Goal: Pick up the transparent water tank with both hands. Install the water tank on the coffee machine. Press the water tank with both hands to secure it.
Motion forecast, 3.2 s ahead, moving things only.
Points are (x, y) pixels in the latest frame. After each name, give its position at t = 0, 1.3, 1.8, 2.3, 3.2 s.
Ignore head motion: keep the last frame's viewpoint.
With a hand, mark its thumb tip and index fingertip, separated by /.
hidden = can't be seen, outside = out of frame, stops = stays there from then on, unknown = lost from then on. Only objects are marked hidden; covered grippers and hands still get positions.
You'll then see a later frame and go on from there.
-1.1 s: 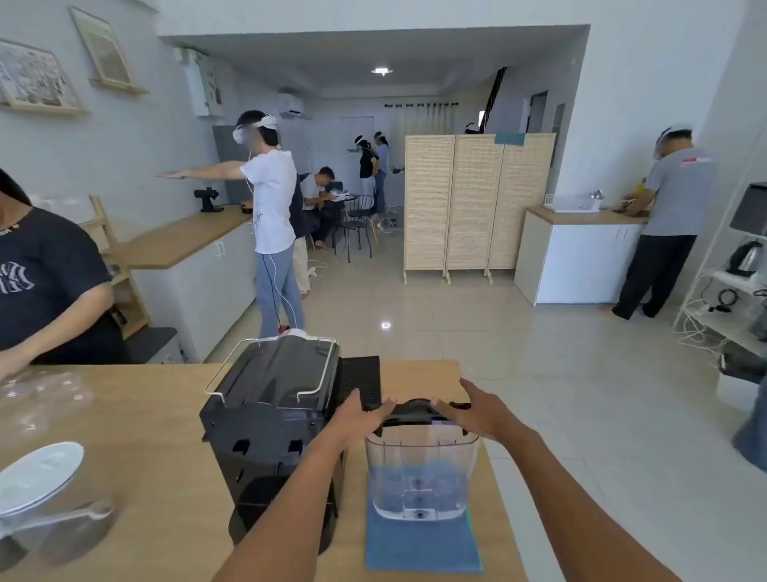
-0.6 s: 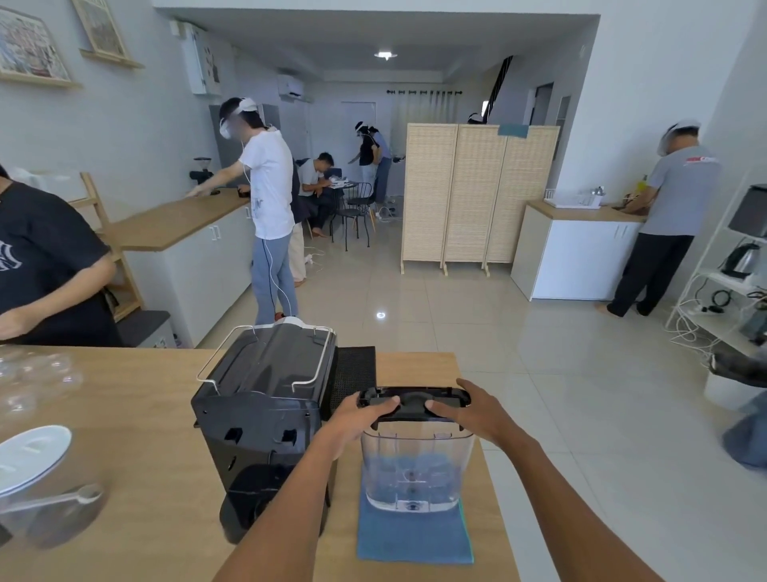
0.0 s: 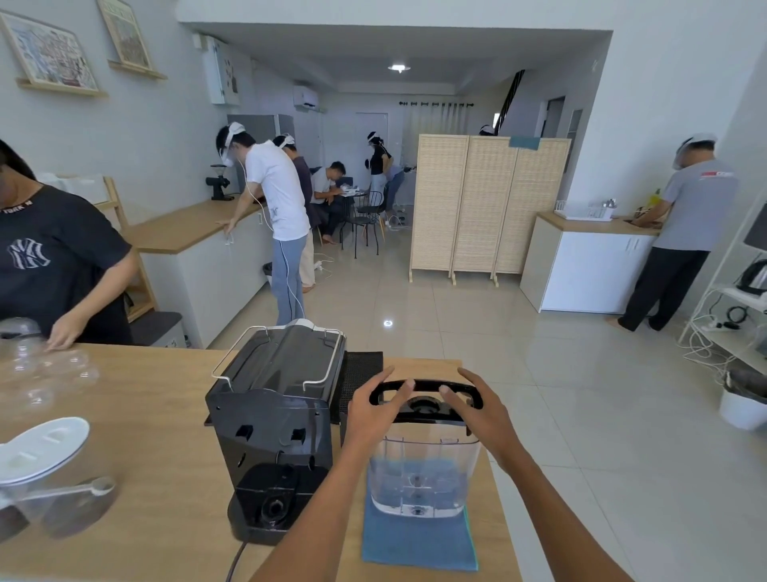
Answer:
transparent water tank with black lid: (422, 454) (424, 459) (380, 441) (257, 447) (242, 452)
left hand: (411, 380)/(396, 365) (411, 458)/(399, 397) (354, 432)/(336, 368) (235, 428)/(216, 369) (229, 427)/(217, 375)
right hand: (443, 387)/(457, 368) (439, 462)/(455, 396) (404, 439)/(430, 358) (276, 435)/(326, 362) (264, 436)/(312, 380)

